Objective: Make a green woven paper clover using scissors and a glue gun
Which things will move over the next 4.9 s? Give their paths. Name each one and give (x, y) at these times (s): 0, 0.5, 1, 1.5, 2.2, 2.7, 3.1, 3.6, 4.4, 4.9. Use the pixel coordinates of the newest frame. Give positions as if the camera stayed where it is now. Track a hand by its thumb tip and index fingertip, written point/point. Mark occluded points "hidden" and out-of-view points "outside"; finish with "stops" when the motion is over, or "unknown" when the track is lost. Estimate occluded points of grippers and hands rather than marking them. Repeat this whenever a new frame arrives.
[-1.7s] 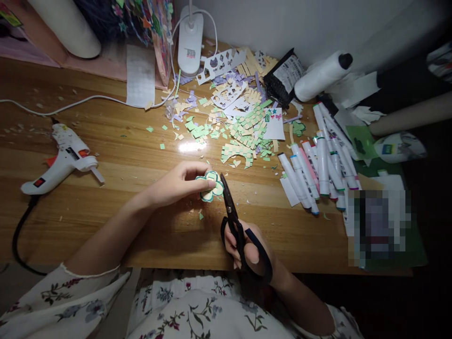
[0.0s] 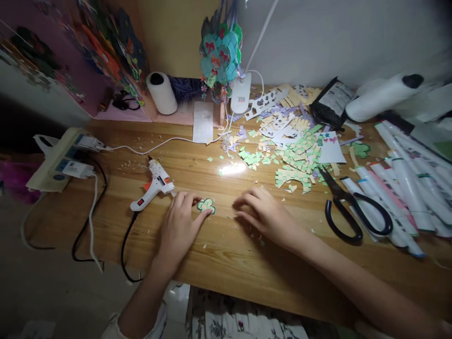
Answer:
green woven paper clover: (206, 205) (213, 218) (216, 221) (239, 235) (229, 224) (226, 204) (220, 201) stops
white glue gun with orange trigger: (158, 180) (158, 180) (158, 180) (158, 180) (158, 180) (158, 180) (158, 180) (273, 218) (280, 230) (277, 235)
left hand: (209, 209)/(202, 202) (209, 215)/(206, 217) (212, 205)/(206, 213) (235, 223)/(222, 227) (225, 209)/(217, 217) (229, 197)/(227, 194) (156, 206)/(144, 199) (257, 265)/(254, 253) (220, 215)/(222, 210) (217, 216)/(222, 210)
right hand: (240, 212)/(238, 210) (215, 221)/(210, 219) (253, 203)/(252, 205) (245, 220)/(257, 234) (264, 199)/(262, 210) (271, 200)/(267, 201) (271, 227)/(274, 234) (253, 239)/(239, 221) (267, 247)/(261, 259) (265, 252)/(259, 266)

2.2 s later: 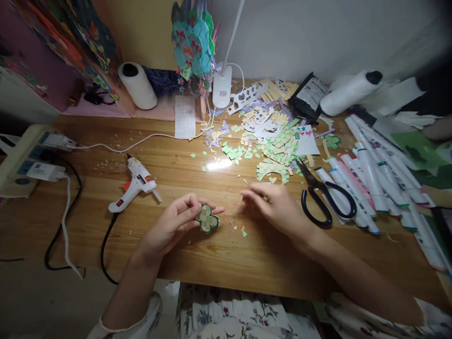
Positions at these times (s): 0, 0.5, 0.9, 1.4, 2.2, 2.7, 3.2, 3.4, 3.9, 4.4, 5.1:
green woven paper clover: (207, 219) (207, 200) (202, 197) (202, 197) (204, 196) stops
white glue gun with orange trigger: (139, 179) (139, 179) (139, 179) (250, 210) (258, 221) (255, 226) (252, 226) (248, 225) (245, 220) stops
left hand: (203, 205)/(196, 213) (211, 193)/(209, 190) (137, 207)/(124, 200) (236, 256)/(232, 245) (203, 211)/(205, 206) (200, 212)/(205, 206) (202, 208)/(206, 205) stops
right hand: (244, 193)/(242, 203) (250, 193)/(247, 195) (250, 219)/(252, 226) (232, 232)/(220, 215) (247, 238)/(242, 250) (244, 243)/(240, 256) (241, 243)/(239, 254) (238, 240)/(241, 258) (237, 236)/(243, 256) (237, 234)/(244, 261) (236, 236)/(236, 247)

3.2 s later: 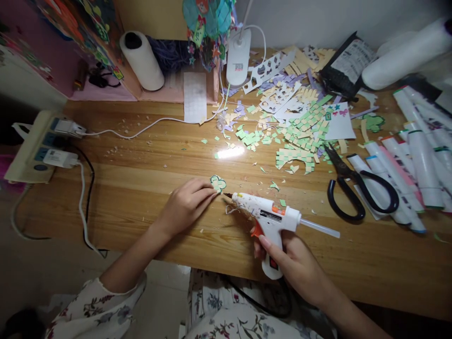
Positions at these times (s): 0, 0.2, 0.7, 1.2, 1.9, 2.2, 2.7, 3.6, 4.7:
white glue gun with orange trigger: (270, 218) (266, 216) (262, 211) (262, 210) (262, 211) (262, 210) (264, 216) (253, 211) (283, 215)
right hand: (257, 234)/(254, 245) (255, 232)/(256, 250) (254, 227)/(260, 248) (254, 226)/(260, 253) (252, 227)/(251, 238) (252, 226)/(258, 255) (252, 232)/(251, 242) (244, 229)/(240, 236) (271, 232)/(272, 259)

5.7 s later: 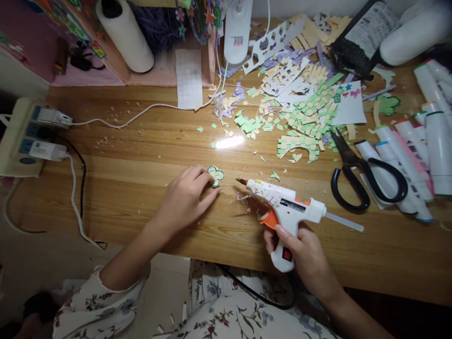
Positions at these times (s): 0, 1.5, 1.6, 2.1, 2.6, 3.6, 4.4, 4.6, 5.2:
white glue gun with orange trigger: (286, 206) (283, 207) (282, 207) (283, 206) (282, 208) (282, 206) (299, 204) (296, 203) (294, 203)
left hand: (218, 190)/(215, 186) (217, 185)/(216, 186) (216, 184)/(215, 185) (215, 181)/(214, 183) (213, 180)/(216, 182) (210, 182)/(215, 186) (214, 180)/(206, 174) (216, 179)/(215, 173) (216, 182)/(210, 184)
right hand: (272, 222)/(272, 249) (269, 224)/(270, 250) (268, 225)/(269, 251) (268, 224)/(269, 250) (267, 226)/(268, 252) (268, 223)/(268, 248) (284, 220)/(272, 234) (281, 218)/(274, 237) (278, 217)/(270, 233)

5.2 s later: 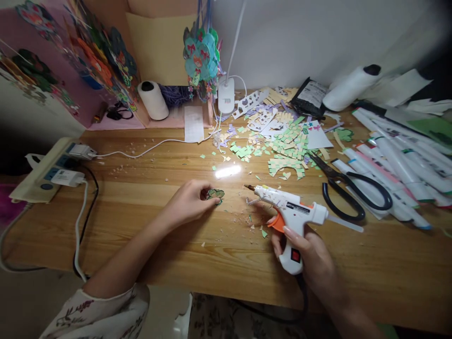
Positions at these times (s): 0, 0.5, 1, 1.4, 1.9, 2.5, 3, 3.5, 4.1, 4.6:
green woven paper clover: (215, 196) (211, 178) (248, 168) (271, 196) (266, 196) (268, 197) (267, 199) (269, 198) (271, 200) (270, 203)
white glue gun with orange trigger: (293, 210) (293, 203) (273, 181) stops
left hand: (219, 200)/(214, 203) (220, 184)/(216, 185) (267, 173)/(258, 176) (285, 196)/(279, 205) (274, 194)/(277, 204) (274, 194)/(279, 202) (276, 198)/(281, 208) (284, 201)/(282, 211) (286, 209)/(282, 214) (284, 209)/(283, 211)
right hand: (281, 226)/(278, 247) (281, 212)/(278, 237) (285, 196)/(282, 216) (286, 201)/(288, 204) (280, 201)/(284, 204) (281, 210)/(281, 195) (279, 209)/(280, 199) (277, 216)/(281, 199) (287, 208)/(289, 203) (293, 197)/(295, 204)

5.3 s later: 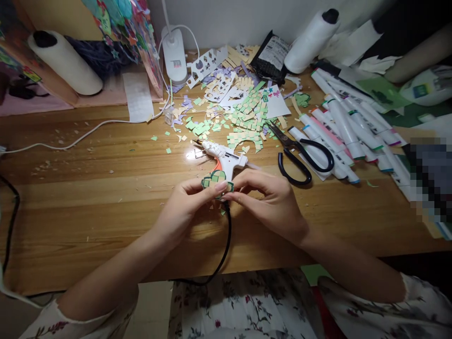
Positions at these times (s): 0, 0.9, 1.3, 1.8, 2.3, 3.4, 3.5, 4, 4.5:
green woven paper clover: (218, 183) (215, 183) (218, 190) (228, 208) (205, 173) (183, 211) (192, 213) (198, 215) (202, 209)
white glue gun with orange trigger: (227, 159) (227, 159) (227, 159) (227, 159) (227, 159) (270, 182) (264, 186) (246, 183) (252, 183)
left hand: (226, 186)/(228, 193) (223, 178)/(232, 181) (227, 188)/(234, 192) (240, 215)/(249, 213) (211, 170)/(213, 184) (175, 218)/(184, 214) (183, 218)/(186, 215) (198, 210)/(195, 207) (194, 218)/(199, 216)
right hand: (223, 196)/(229, 199) (220, 201)/(225, 182) (233, 190)/(235, 180) (268, 147)/(271, 141) (239, 167)/(242, 192) (244, 212)/(242, 220) (234, 211)/(233, 216) (206, 213)/(216, 210) (213, 206)/(221, 207)

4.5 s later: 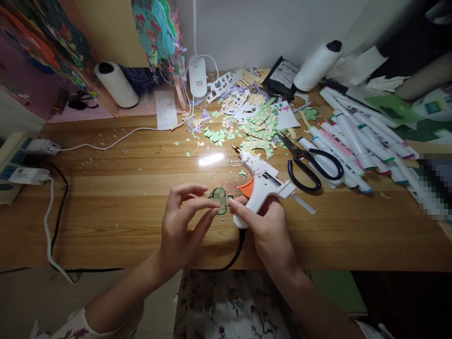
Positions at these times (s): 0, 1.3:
left hand: (212, 208)/(218, 205) (224, 205)/(227, 207)

